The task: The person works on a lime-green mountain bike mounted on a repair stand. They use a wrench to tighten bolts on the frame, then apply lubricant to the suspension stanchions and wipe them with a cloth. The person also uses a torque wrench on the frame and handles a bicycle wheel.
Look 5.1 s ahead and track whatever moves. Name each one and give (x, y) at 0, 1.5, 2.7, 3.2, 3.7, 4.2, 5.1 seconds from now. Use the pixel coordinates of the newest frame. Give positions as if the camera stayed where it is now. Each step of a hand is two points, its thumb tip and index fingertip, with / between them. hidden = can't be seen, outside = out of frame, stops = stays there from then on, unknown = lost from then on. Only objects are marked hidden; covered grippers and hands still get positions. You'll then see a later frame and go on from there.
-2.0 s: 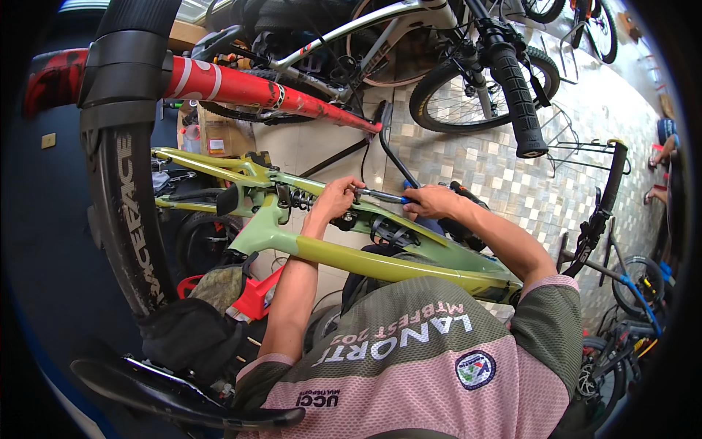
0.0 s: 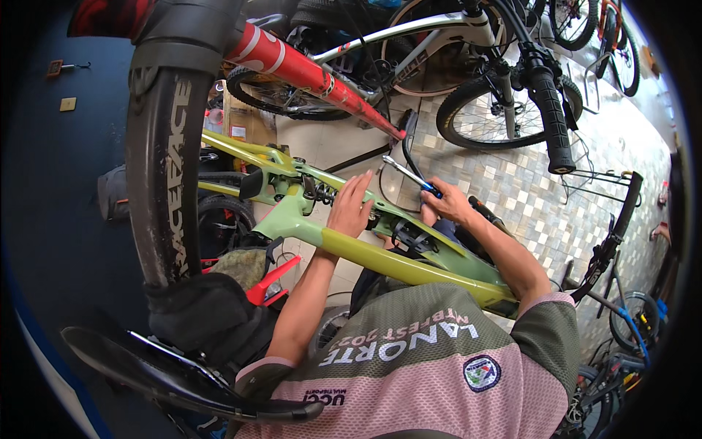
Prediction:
blue-handled torque wrench: (412, 177) (350, 181) (360, 196) (358, 195) (356, 196) (354, 194) (349, 165)
left hand: (372, 203)/(371, 176) (319, 175)/(313, 175) (319, 171)/(311, 175) (322, 170)/(315, 173) (322, 171)/(316, 173) (322, 171)/(318, 172) (311, 163)/(316, 154)
right hand: (422, 196)/(424, 188) (361, 195)/(355, 181) (374, 203)/(359, 198) (369, 205)/(365, 200) (366, 206)/(362, 203) (365, 204)/(360, 204) (367, 177)/(361, 164)

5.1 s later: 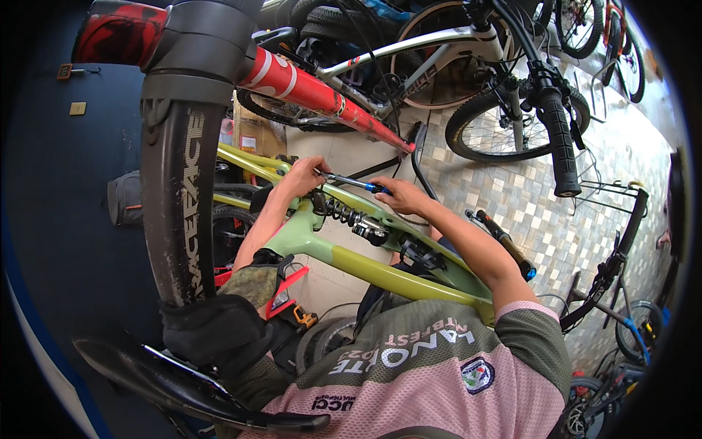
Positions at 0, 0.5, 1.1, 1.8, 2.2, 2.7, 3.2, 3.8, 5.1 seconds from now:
blue-handled torque wrench: (359, 183) (352, 186) (356, 187) (352, 187) (354, 188) (353, 180) (344, 168) (344, 169) (434, 307)
left hand: (321, 180)/(326, 171) (320, 180)/(322, 172) (326, 182)/(323, 174) (326, 182)/(323, 173) (327, 183)/(325, 174) (323, 178)/(325, 164) (303, 159)/(312, 153) (301, 160)/(309, 151) (274, 225)/(282, 222)
right hand: (376, 196)/(370, 182) (366, 197)/(360, 185) (366, 193)/(375, 196) (363, 194)/(377, 197) (364, 195)/(379, 201) (361, 191)/(376, 193) (358, 185)/(371, 179) (358, 186)/(370, 179) (420, 328)/(430, 324)

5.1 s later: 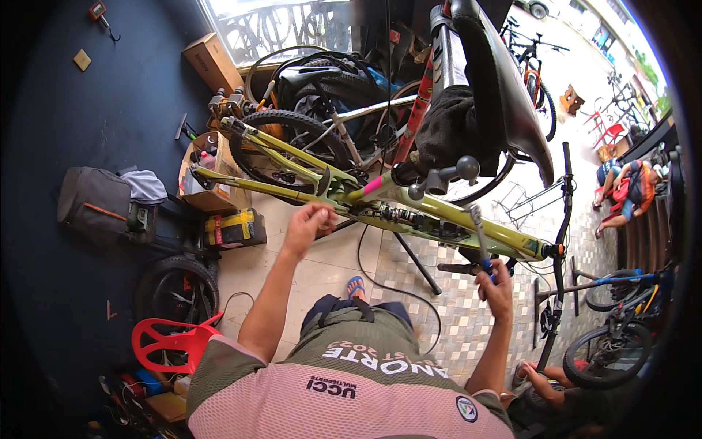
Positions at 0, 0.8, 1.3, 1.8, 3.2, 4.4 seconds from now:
blue-handled torque wrench: (484, 248) (360, 225) (350, 191) (353, 190) hidden hidden
left hand: (325, 211)/(332, 210) (323, 211)/(327, 209) (338, 225)/(349, 222) (346, 234)/(346, 197) (352, 231)/(347, 195) (354, 227)/(353, 199)
right hand: (479, 273)/(484, 268) (383, 246)/(387, 232) (367, 193)/(371, 196) (369, 185)/(374, 189) (362, 186)/(364, 187) (358, 189)/(365, 190)

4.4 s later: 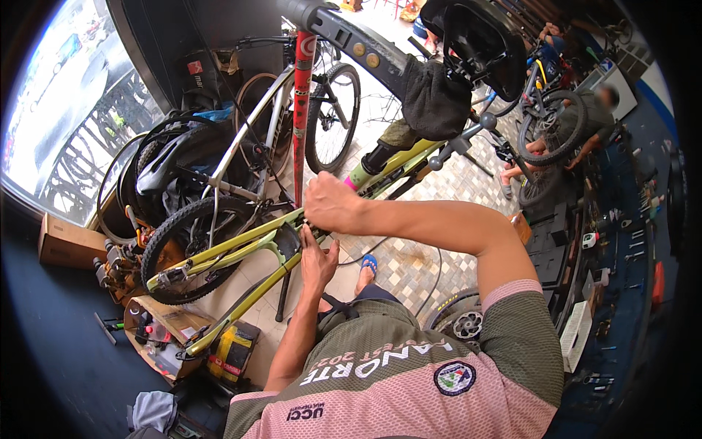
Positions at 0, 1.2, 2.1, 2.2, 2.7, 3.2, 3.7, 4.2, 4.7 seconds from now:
blue-handled torque wrench: hidden hidden (307, 252) (309, 252) (303, 247) (312, 244) (330, 226) (338, 222) (331, 227)
left hand: (337, 242)/(308, 226) (330, 294)/(325, 279) (301, 234)/(311, 230) (304, 235)/(313, 230) (304, 229)/(310, 228) (305, 234)/(313, 231) stops
right hand: (320, 213)/(324, 209) (284, 234)/(282, 228) (293, 258)/(300, 246) (292, 257)/(301, 246) (288, 244)/(299, 229) (295, 235)/(307, 219) (326, 215)/(346, 206) (339, 205)/(358, 207) (322, 216)/(344, 209)

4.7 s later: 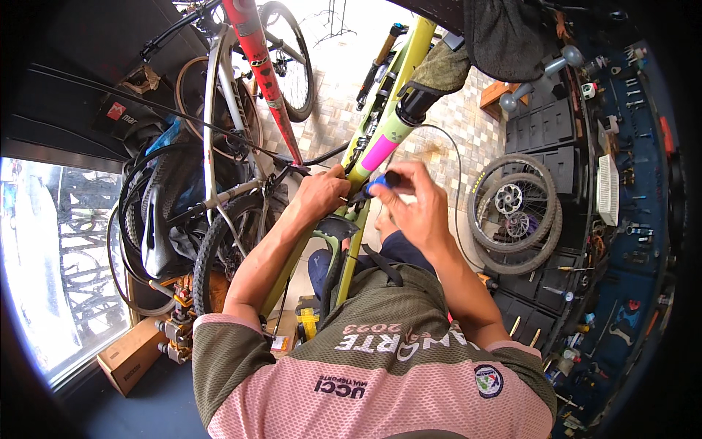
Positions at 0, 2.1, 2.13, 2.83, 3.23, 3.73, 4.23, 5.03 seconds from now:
blue-handled torque wrench: (373, 188) (374, 184) (374, 184) (366, 193) (404, 173) (361, 167) (370, 182) (382, 171)
left hand: (343, 203)/(343, 195) (342, 206)/(343, 199) (342, 206)/(343, 199) (340, 204)/(343, 198) (340, 201)/(359, 184) (347, 202)/(354, 190) (343, 208)/(348, 187) (343, 206)/(344, 187)
right hand: (372, 191)/(389, 170) (381, 173)/(395, 157) (381, 174)/(395, 158) (365, 199)/(371, 178) (419, 149)/(434, 148) (362, 165)/(377, 145) (369, 188)/(389, 167) (391, 159)/(408, 151)

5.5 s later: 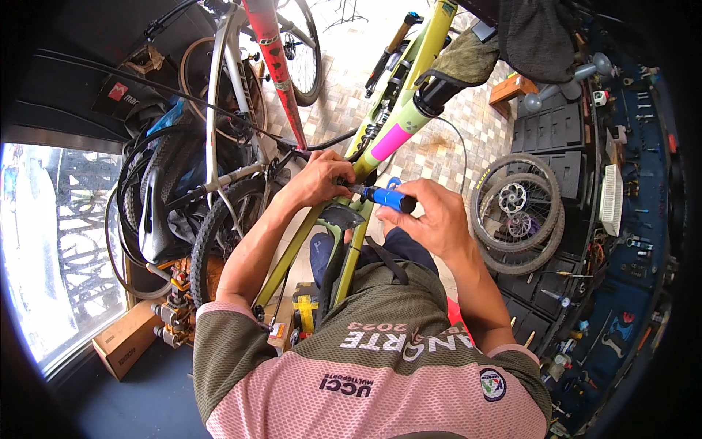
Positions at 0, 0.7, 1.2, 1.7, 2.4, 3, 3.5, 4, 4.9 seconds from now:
blue-handled torque wrench: (377, 194) (385, 172) (376, 179) (379, 173) (373, 180) (366, 166) (359, 195) (354, 205) (355, 201)
right hand: (381, 215)/(402, 195) (396, 176)/(413, 155) (391, 185)/(402, 160) (395, 172)/(405, 152) (389, 185)/(403, 165) (379, 161)/(386, 136) (361, 212)/(370, 185) (354, 225)/(360, 199) (355, 224)/(365, 199)

